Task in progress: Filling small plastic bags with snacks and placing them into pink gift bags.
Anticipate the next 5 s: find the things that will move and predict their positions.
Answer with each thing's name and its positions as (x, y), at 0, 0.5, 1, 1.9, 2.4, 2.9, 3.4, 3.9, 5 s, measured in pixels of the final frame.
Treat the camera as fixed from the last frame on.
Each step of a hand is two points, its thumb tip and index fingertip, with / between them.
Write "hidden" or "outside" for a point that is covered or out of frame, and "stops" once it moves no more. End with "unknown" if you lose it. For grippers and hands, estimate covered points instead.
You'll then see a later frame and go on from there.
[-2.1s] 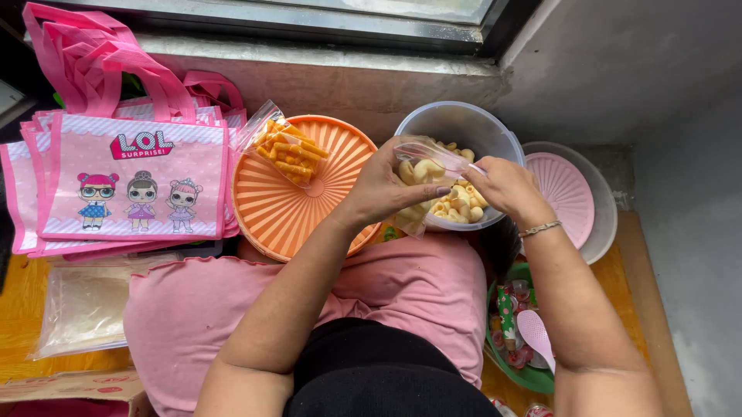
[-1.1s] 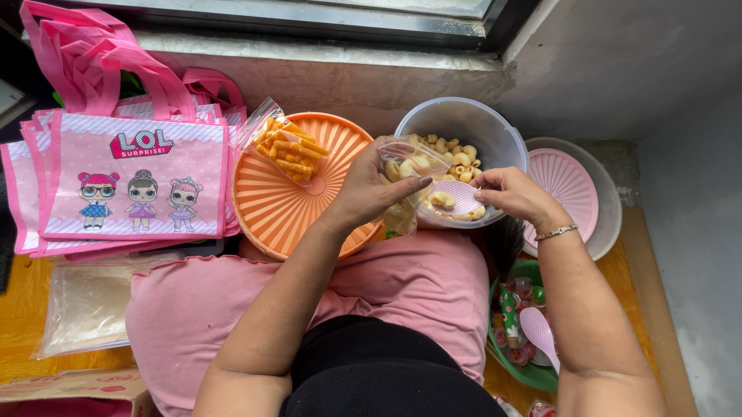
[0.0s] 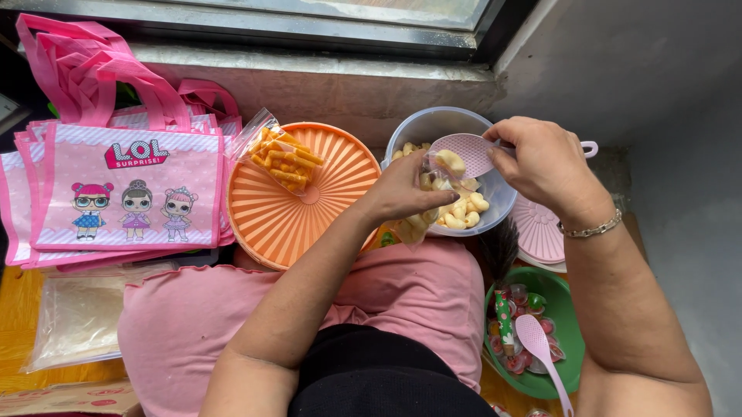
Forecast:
small clear zip bag of pale macaroni-shaped snacks: (427, 195) (446, 177) (448, 178) (441, 199) (435, 182) (445, 189) (441, 196) (439, 209) (439, 312)
pale pink plastic rice paddle: (475, 152) (504, 121) (484, 137) (470, 154) (478, 157) (492, 173) (482, 190) (479, 198) (513, 306)
left hand: (453, 196)/(449, 172) (461, 185)/(450, 153) (472, 191)/(455, 164) (456, 166)/(465, 175) (435, 145)/(445, 152) (434, 174)/(441, 170) (425, 172)/(430, 173) (426, 198)/(422, 209) (408, 243)/(415, 254)
right hand: (494, 149)/(487, 145) (524, 125)/(526, 117) (460, 155)/(467, 146) (459, 176)/(457, 172) (464, 184)/(467, 171) (480, 179)/(488, 177) (474, 192)/(475, 189) (475, 198)/(486, 203) (467, 298)/(478, 308)

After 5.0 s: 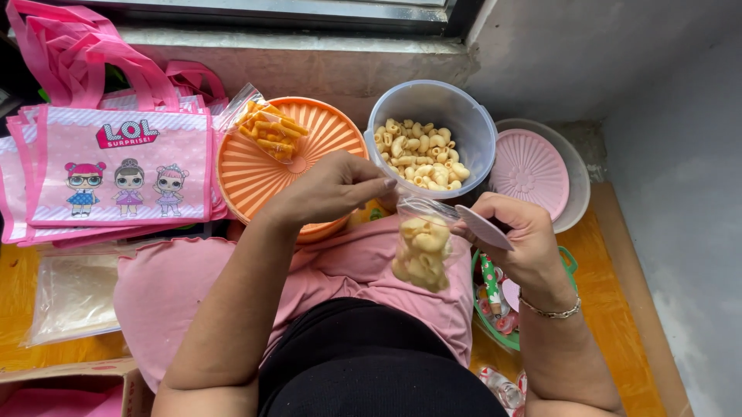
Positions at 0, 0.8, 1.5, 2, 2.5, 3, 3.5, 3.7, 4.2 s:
small clear zip bag of pale macaroni-shaped snacks: (423, 244) (378, 242) (376, 245) (367, 239) (367, 240) (361, 238) (360, 235) (348, 235) (344, 236)
pale pink plastic rice paddle: (488, 229) (521, 190) (503, 192) (511, 174) (493, 183) (498, 172) (506, 139) (437, 160) (424, 179)
round pink ribbed lid: (526, 175) (526, 175) (526, 175) (525, 167) (523, 160) (524, 164) (480, 77) (425, 111) (417, 120)
left hand: (392, 184)/(400, 198) (379, 253)/(382, 226) (383, 254)/(387, 229) (377, 247)/(376, 228) (374, 251)/(372, 228) (370, 247)/(370, 224) (369, 245)/(366, 224) (355, 243)/(352, 222) (352, 244)/(348, 223)
right hand: (447, 227)/(457, 235) (510, 201)/(520, 204) (498, 213)/(503, 213) (504, 192)/(513, 193) (500, 196)/(497, 194) (496, 184)/(504, 180) (494, 148)/(503, 143) (439, 174)/(446, 167) (435, 190)/(438, 181)

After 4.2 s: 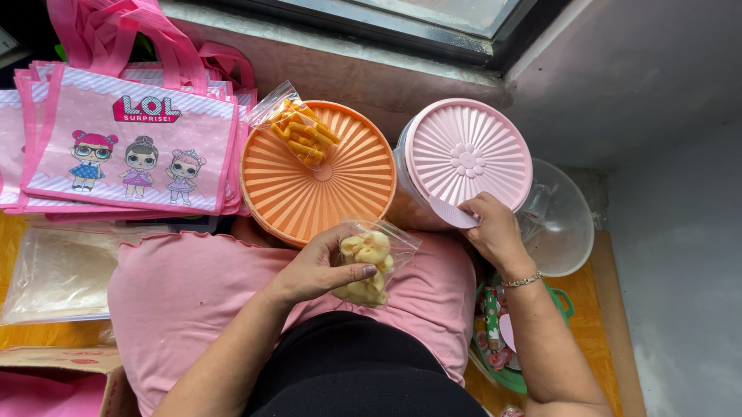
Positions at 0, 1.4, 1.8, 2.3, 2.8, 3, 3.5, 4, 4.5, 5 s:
small clear zip bag of pale macaroni-shaped snacks: (368, 262) (361, 255) (364, 259) (366, 263) (371, 264) (381, 271) (380, 262) (395, 226) (368, 211) (360, 218)
pale pink plastic rice paddle: (457, 214) (469, 168) stops
left hand: (376, 272)/(373, 249) (368, 269)/(364, 249) (374, 270)/(367, 253) (376, 272)/(369, 254) (377, 275)/(379, 254) (389, 282)/(389, 265) (400, 262)/(399, 236) (384, 221)/(394, 206) (374, 223)/(365, 178) (369, 223)/(369, 193)
right hand: (455, 221)/(458, 212) (371, 228)/(378, 229) (366, 238)/(373, 233) (371, 253)/(377, 243) (471, 300)/(475, 303) (474, 296)/(475, 294) (406, 245)/(398, 240) (420, 224)/(415, 211) (390, 224)/(399, 195) (378, 218)/(375, 211)

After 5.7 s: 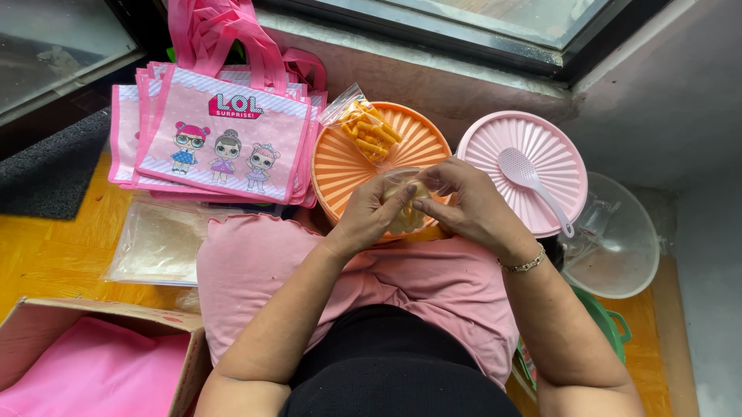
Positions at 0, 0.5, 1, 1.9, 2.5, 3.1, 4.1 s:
small clear zip bag of pale macaroni-shaped snacks: (405, 205) (398, 228) (393, 222) (399, 234) (405, 238) (405, 255) (407, 255)
left hand: (412, 184)/(421, 176) (413, 194)/(423, 196) (400, 186)/(408, 199) (406, 207)/(406, 207) (407, 213)/(406, 210) (414, 227)/(411, 220) (414, 219)/(413, 222)
right hand: (414, 201)/(417, 178) (411, 204)/(406, 203) (417, 197)/(420, 187) (420, 210)/(423, 215) (414, 219)/(419, 220) (431, 226)/(430, 227) (431, 231)/(434, 231)

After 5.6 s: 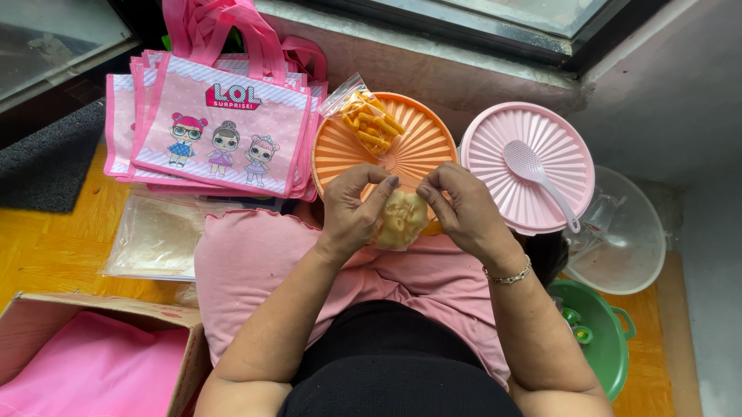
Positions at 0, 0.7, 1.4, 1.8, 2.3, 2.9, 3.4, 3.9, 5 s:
small clear zip bag of pale macaroni-shaped snacks: (401, 218) (399, 215) (399, 232) (397, 232) (399, 230) (391, 229) (389, 231) (392, 234) (412, 241)
left hand: (390, 177)/(393, 184) (410, 217)/(411, 189) (419, 232)/(415, 212) (418, 232)/(415, 210) (397, 196)/(394, 195) (399, 206)/(392, 202) (394, 205)/(389, 210) (394, 208)/(394, 211) (393, 222)/(389, 224)
right hand: (420, 187)/(425, 194) (431, 175)/(432, 196) (391, 193)/(398, 195) (392, 197)/(397, 194) (396, 204)/(400, 205) (400, 205)/(405, 205) (405, 208)/(410, 212) (420, 212)/(424, 220) (426, 224)/(452, 235)

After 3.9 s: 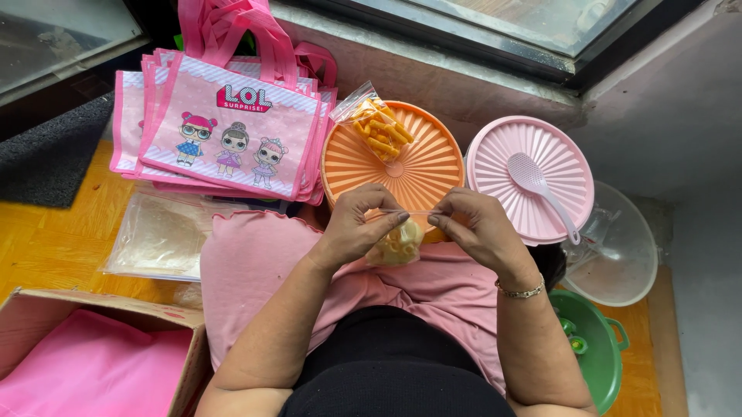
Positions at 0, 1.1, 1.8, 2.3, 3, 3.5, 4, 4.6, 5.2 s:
small clear zip bag of pale macaroni-shaped snacks: (399, 239) (418, 246) (392, 206) (359, 169) stops
small empty clear plastic bag: hidden hidden hidden hidden hidden hidden hidden (160, 210) (413, 258)
left hand: (404, 214)/(404, 216) (402, 227)/(399, 229) (357, 179)/(359, 181) (329, 161)/(292, 135) (172, 211)/(166, 215) (208, 246)/(210, 243) (214, 242)/(214, 242) (171, 225)/(156, 209) (395, 266)/(409, 251)
right hand: (430, 218)/(434, 225) (435, 230)/(460, 242) (431, 221)/(432, 193) (427, 225)/(450, 189) (405, 244)/(432, 206) (411, 245)/(434, 211) (411, 246)/(432, 213) (411, 249)/(430, 215) (420, 262)/(413, 250)

